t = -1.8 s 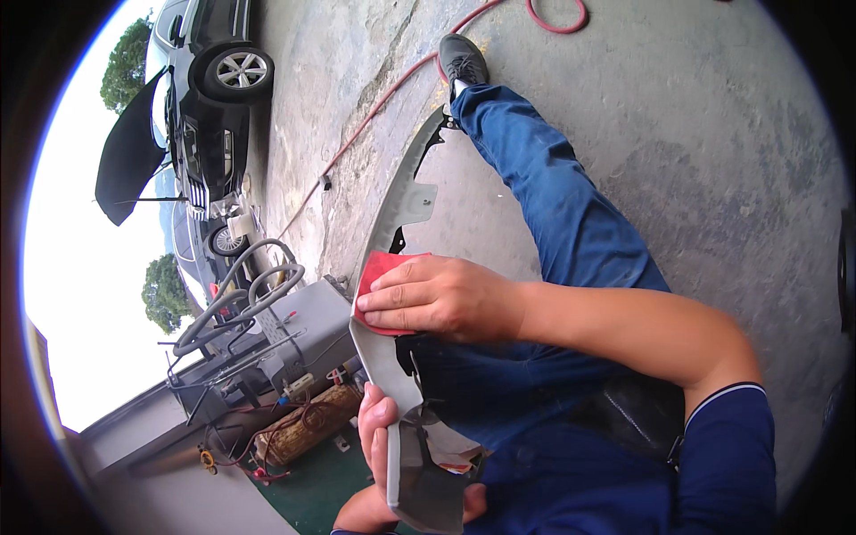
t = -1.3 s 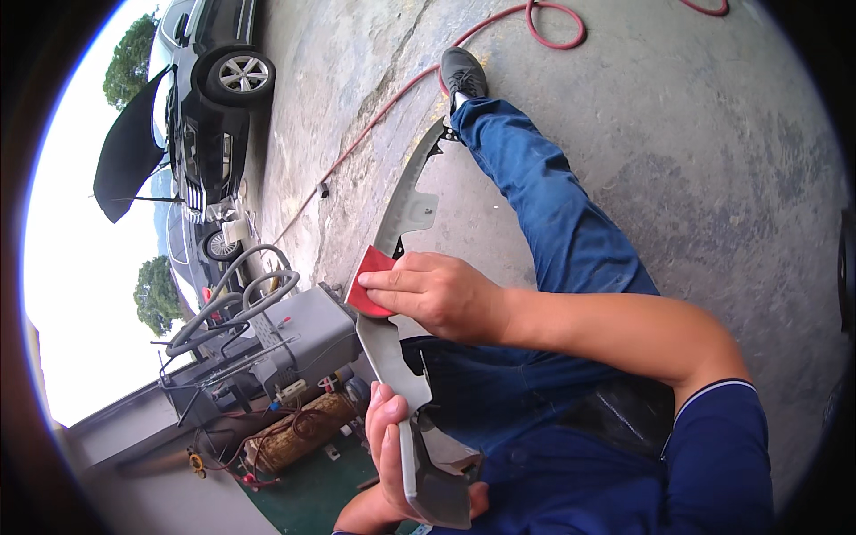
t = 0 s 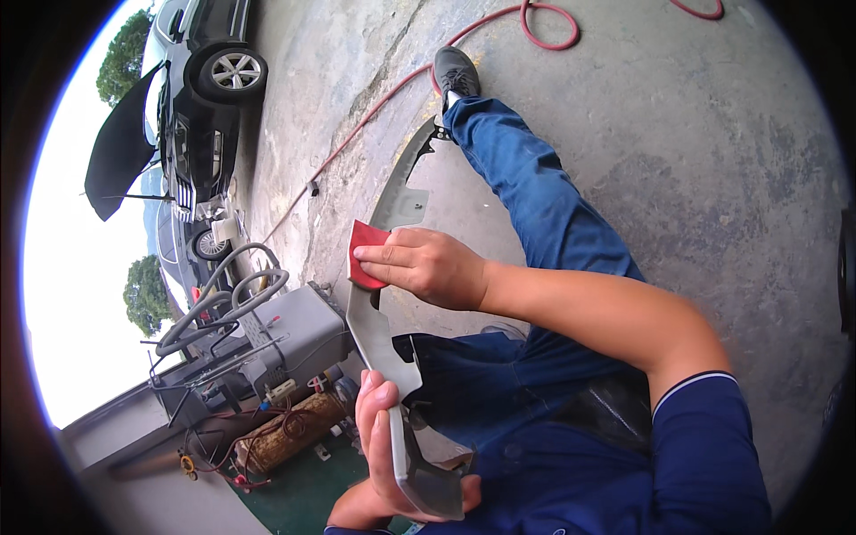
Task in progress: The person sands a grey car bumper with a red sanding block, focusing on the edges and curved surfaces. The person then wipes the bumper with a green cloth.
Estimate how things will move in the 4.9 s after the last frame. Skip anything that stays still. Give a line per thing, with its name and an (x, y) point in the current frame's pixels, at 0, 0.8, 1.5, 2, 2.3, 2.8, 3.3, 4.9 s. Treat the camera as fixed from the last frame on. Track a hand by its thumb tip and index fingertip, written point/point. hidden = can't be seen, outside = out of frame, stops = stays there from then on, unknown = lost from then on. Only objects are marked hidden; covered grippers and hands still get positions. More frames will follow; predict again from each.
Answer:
red and grey sanding pad: (368, 254) (375, 234) (365, 227) (382, 159) (377, 188) (402, 155) (410, 175) (362, 252)
left hand: (481, 474)/(376, 398) (482, 475)/(376, 396) (485, 474)/(381, 397) (490, 490)/(378, 393) (492, 490)/(383, 394) (480, 481)/(385, 407) (493, 492)/(383, 398) (485, 472)/(392, 404)
right hand: (392, 278)/(367, 269) (387, 234)/(371, 213) (388, 233)/(373, 223) (399, 170)/(392, 165) (395, 195)/(386, 194) (411, 182)/(400, 178) (430, 186)/(416, 185) (387, 269)/(366, 275)

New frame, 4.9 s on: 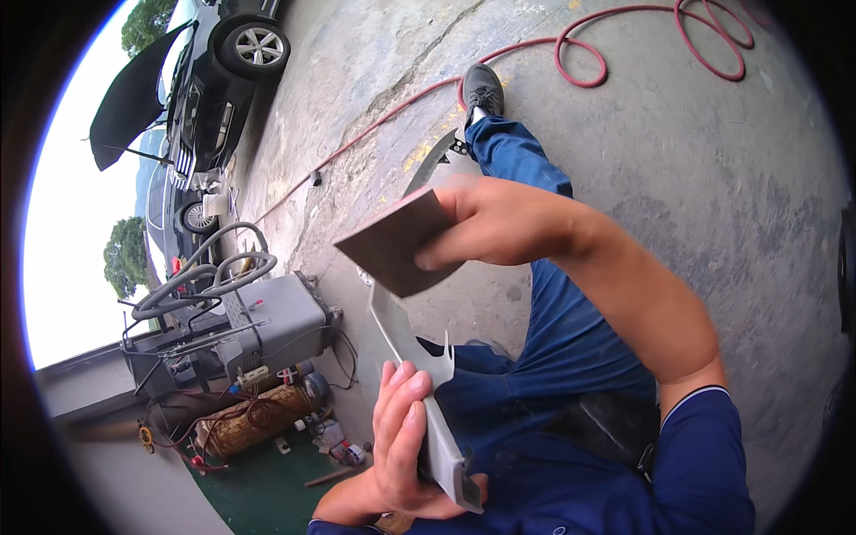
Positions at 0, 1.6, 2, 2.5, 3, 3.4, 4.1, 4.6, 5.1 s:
grey car fender panel: (392, 321) (380, 377) (381, 379) (400, 364) (401, 375) (456, 338) (404, 365) (432, 336) (384, 361)
red and grey sanding pad: (399, 243) (428, 346) (526, 437) (615, 440) (578, 521) (782, 288) (673, 226) (694, 317) (733, 311)
left hand: (490, 471)/(418, 395) (502, 458)/(470, 432) (506, 459)/(469, 437) (495, 459)/(450, 419) (494, 456)/(445, 422) (465, 464)/(425, 437) (370, 351)/(353, 339) (389, 278)/(402, 294) (316, 323)/(335, 331)
right hand: (422, 263)/(397, 266) (463, 357)/(442, 342) (559, 456)/(501, 425) (613, 456)/(584, 409) (582, 503)/(545, 499) (801, 338)/(761, 272) (713, 225)/(595, 240) (717, 340)/(601, 310) (760, 357)/(712, 292)

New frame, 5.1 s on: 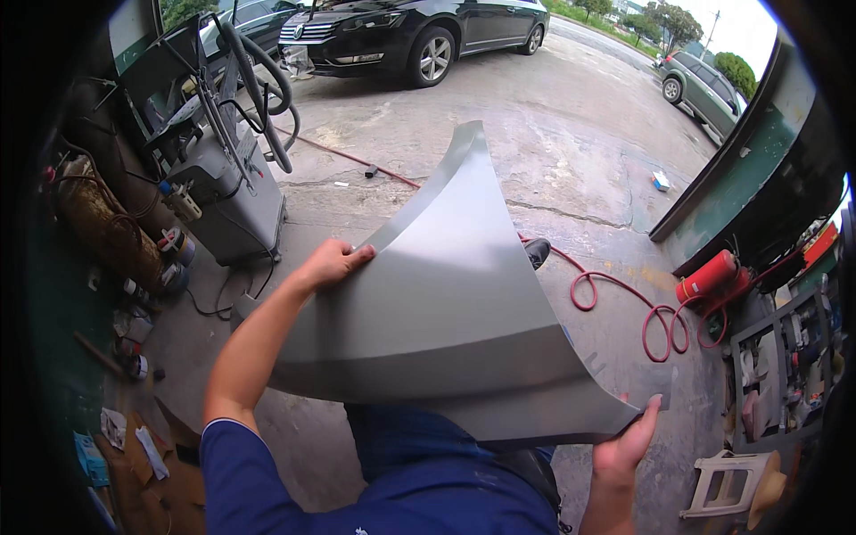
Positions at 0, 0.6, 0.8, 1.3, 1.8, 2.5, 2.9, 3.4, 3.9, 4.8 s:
grey car fender panel: (435, 321) (415, 308) (420, 313) (419, 317) (439, 316) (466, 351) (481, 372) (475, 381) (484, 374) (485, 371)
red and grey sanding pad: (647, 385) (646, 375) (650, 363) (629, 345) (645, 337) (671, 316) (563, 258) (544, 277) (550, 275) (540, 276)
left hand: (374, 249)/(354, 269) (345, 254)/(334, 272) (351, 252)/(339, 273) (382, 249)/(354, 269) (408, 245)/(381, 269) (434, 291)/(407, 316) (447, 326)/(412, 335) (441, 328)/(414, 331) (456, 384)/(446, 317) (457, 375)/(442, 300)
right hand: (661, 397)/(635, 384) (657, 388)/(635, 375) (661, 373)/(639, 358) (631, 342)/(615, 335) (650, 332)/(633, 327) (677, 314)/(671, 316) (573, 243)/(556, 266) (558, 261)/(541, 277) (562, 257)/(541, 272) (554, 256)/(529, 266)

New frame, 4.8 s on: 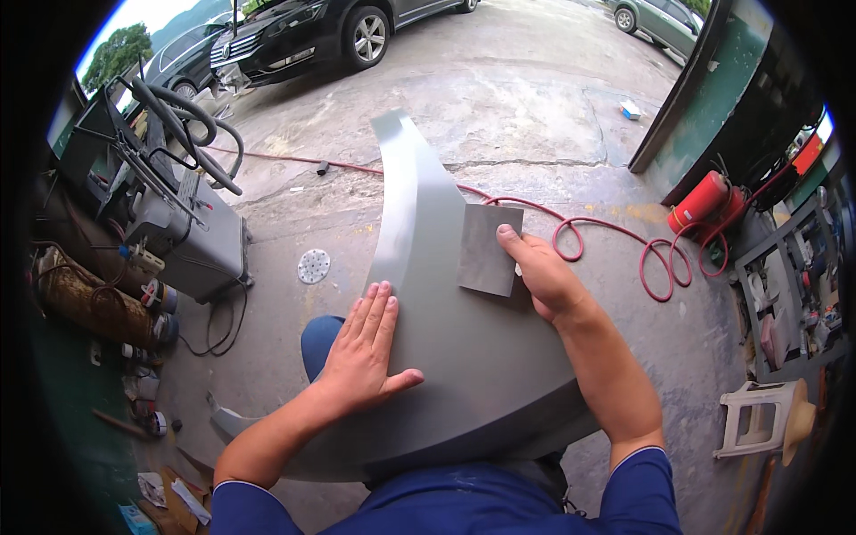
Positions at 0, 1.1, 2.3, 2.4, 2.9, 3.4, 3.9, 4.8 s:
grey car fender panel: (448, 368) (449, 378) (410, 396) (413, 402) (410, 386) (424, 379) (425, 372) (443, 257)
red and grey sanding pad: (490, 249) (486, 232) (498, 247) (497, 249) (489, 248) (535, 280) (543, 300) (570, 220)
left hand: (421, 375)/(388, 299) (449, 353)/(422, 289) (459, 296)/(427, 266) (448, 320)/(419, 284) (333, 433)/(300, 387) (315, 403)/(300, 390) (323, 383)/(303, 383) (288, 363)/(241, 353)
right hand: (499, 223)/(476, 239) (502, 213)/(481, 231) (505, 227)/(492, 243) (504, 230)/(493, 244) (494, 228)/(485, 244) (544, 263)/(532, 281) (550, 287)/(551, 316) (584, 219)/(562, 202)

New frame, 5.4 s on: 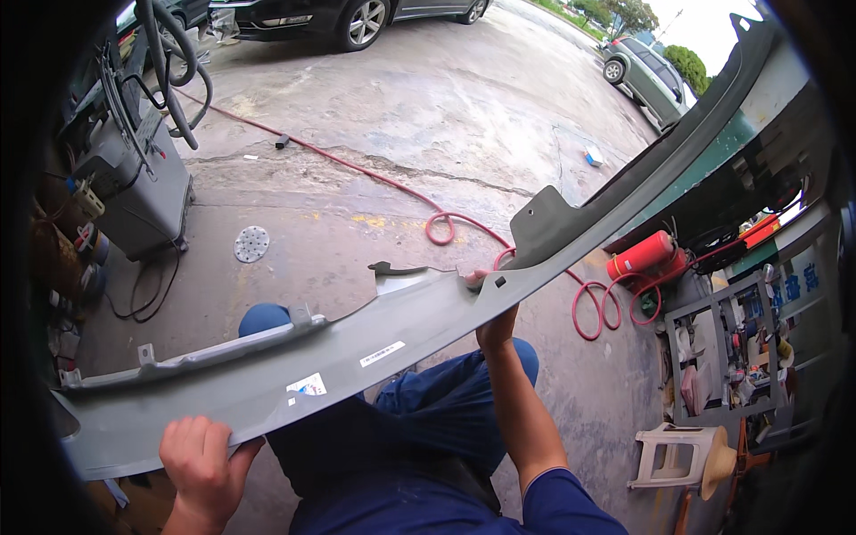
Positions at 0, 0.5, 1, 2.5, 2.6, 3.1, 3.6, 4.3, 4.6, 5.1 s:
grey car fender panel: (408, 328) (413, 318) (432, 320) (376, 177) (369, 170) (280, 183) (280, 206) (300, 232) (310, 246) (309, 264)
red and grey sanding pad: hidden hidden hidden (449, 227) (447, 226) (429, 193) (396, 173) (395, 166) (403, 193) (404, 225)
left hand: (253, 444)/(225, 447) (250, 456)/(232, 445) (269, 469)/(261, 449) (324, 205)/(357, 154) (307, 194)/(346, 146) (215, 108)/(227, 67) (213, 203)/(185, 187) (255, 180)/(226, 181) (282, 190)/(250, 192) (301, 210)/(266, 214)
right hand: (500, 279)/(481, 272) (484, 278)/(470, 263) (494, 271)/(472, 250) (474, 211)/(447, 211) (471, 207)/(446, 210) (442, 185)/(424, 191) (417, 160)/(418, 185) (409, 153)/(417, 178) (412, 179)/(425, 202) (412, 214)/(422, 233)

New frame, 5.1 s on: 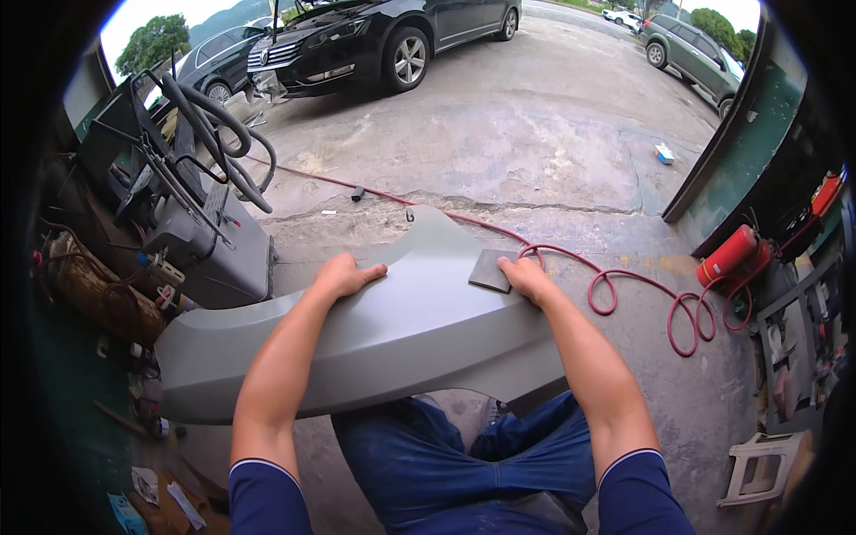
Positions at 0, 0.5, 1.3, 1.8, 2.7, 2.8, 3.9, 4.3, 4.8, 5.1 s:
grey car fender panel: (401, 321) (405, 313) (395, 311) (400, 310) (387, 326) (386, 325) (319, 341) (332, 330) (398, 234) (403, 206)
red and grey sanding pad: (492, 270) (499, 257) (509, 272) (504, 280) (536, 267) (537, 265) (531, 362) (484, 367) (499, 269) (490, 220)
left hand: (387, 271)/(352, 276) (379, 281)/(350, 229) (434, 200)/(384, 128) (402, 251)/(342, 157) (340, 327)/(294, 280) (330, 319)/(290, 286) (361, 267)/(332, 276) (345, 264)/(314, 282) (345, 208)/(338, 246) (334, 220)/(334, 262)
right hand: (498, 259)/(511, 276) (508, 245)/(518, 269) (524, 263)/(524, 271) (518, 276)/(518, 273) (546, 254)/(554, 280) (548, 251)/(556, 278) (536, 345)/(514, 354) (493, 357)/(469, 353) (515, 252)/(489, 251) (503, 196)/(478, 207)

